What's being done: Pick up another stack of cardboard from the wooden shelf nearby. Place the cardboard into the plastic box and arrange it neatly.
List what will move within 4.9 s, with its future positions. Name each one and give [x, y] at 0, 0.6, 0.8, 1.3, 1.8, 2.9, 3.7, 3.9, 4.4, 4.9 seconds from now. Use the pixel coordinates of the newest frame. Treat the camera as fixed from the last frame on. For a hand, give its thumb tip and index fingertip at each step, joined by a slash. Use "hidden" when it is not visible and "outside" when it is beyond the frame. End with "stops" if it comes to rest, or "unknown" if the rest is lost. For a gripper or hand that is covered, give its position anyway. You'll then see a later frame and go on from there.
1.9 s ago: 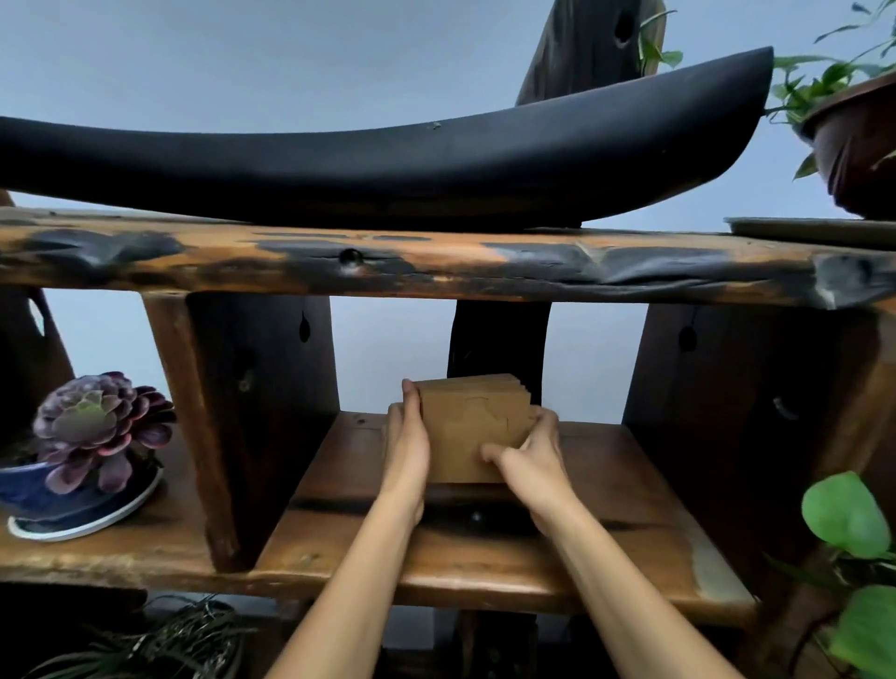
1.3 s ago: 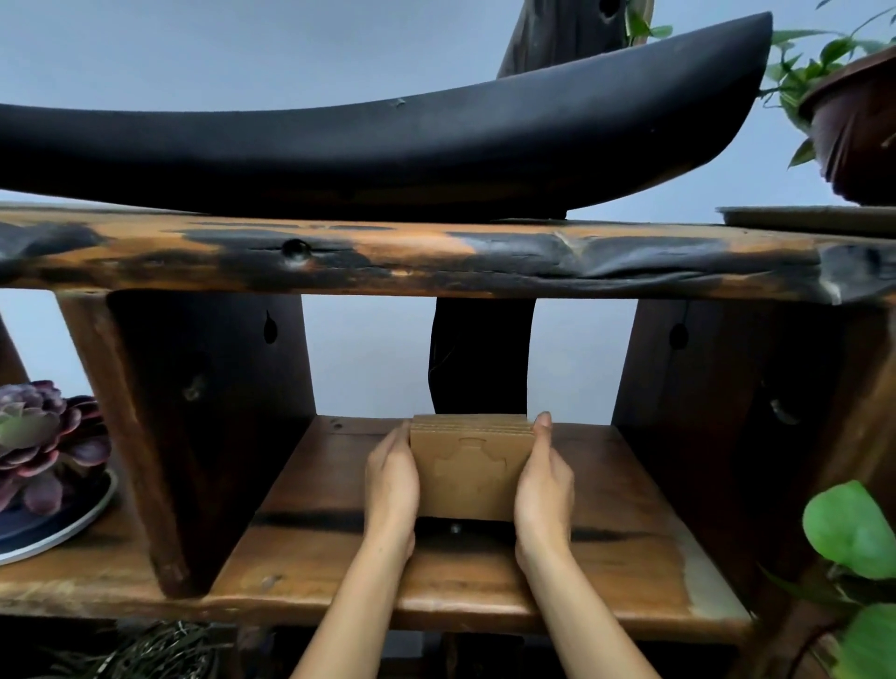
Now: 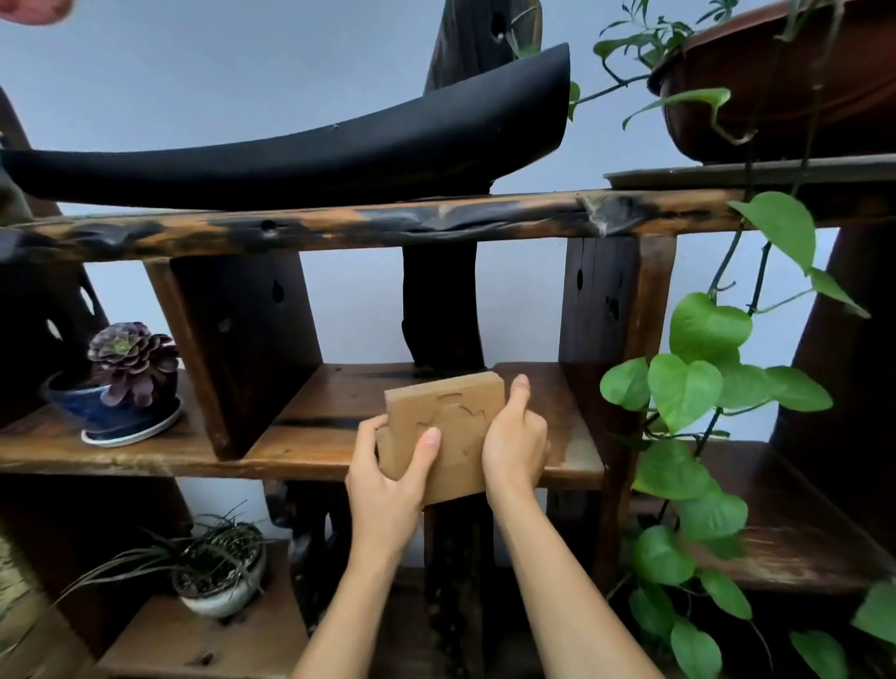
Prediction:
stack of brown die-cut cardboard: [445, 437] [466, 605] [480, 678] outside hidden hidden hidden hidden hidden hidden
left hand: [435, 431]/[410, 414] [450, 582]/[423, 552] [459, 642]/[440, 612] outside unknown
right hand: [529, 379]/[484, 416] [501, 570]/[503, 591] [523, 646]/[526, 671] outside unknown

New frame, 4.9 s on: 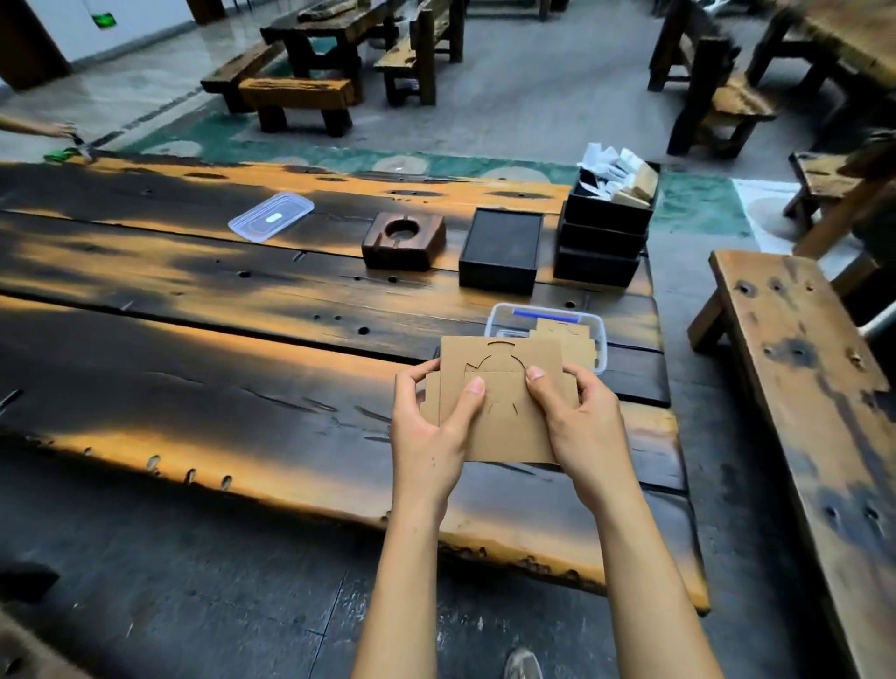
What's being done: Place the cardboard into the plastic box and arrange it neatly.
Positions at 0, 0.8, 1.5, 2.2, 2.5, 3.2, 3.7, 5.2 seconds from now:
stack of brown die-cut cardboard: [500, 399] [546, 350] [538, 321] [559, 327] [558, 329] [564, 326] [562, 332] [547, 329]
left hand: [480, 379]/[444, 362] [535, 330]/[507, 319] [525, 319]/[521, 318] [547, 326]/[536, 320] [545, 329]/[533, 326] [553, 325]/[547, 325] [553, 328]/[525, 327] [537, 345]/[535, 309]
right hand: [535, 368]/[534, 366] [574, 325]/[581, 332] [558, 295]/[569, 310] [582, 336]/[594, 333] [588, 337]/[598, 334] [592, 336]/[605, 337] [589, 336]/[599, 337] [558, 347]/[574, 315]

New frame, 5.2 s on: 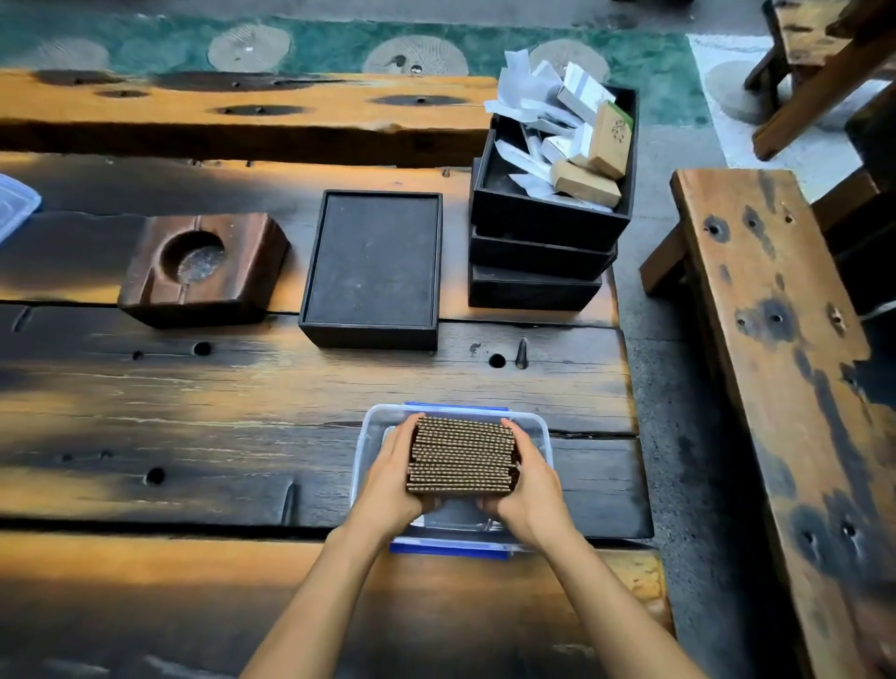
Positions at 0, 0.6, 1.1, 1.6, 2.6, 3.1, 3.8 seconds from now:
stack of brown die-cut cardboard: [461, 462] [461, 470] [452, 491] [447, 495] [478, 486] [482, 479] [485, 484]
left hand: [446, 501]/[437, 424] [448, 491]/[431, 432] [439, 543]/[414, 472] [432, 502]/[413, 479] [471, 479]/[443, 443] [446, 535]/[455, 489] [482, 531]/[452, 471]
right hand: [481, 497]/[503, 420] [465, 492]/[481, 432] [462, 541]/[478, 455] [480, 502]/[492, 459] [492, 546]/[500, 476] [508, 538]/[505, 460] [494, 528]/[509, 461]

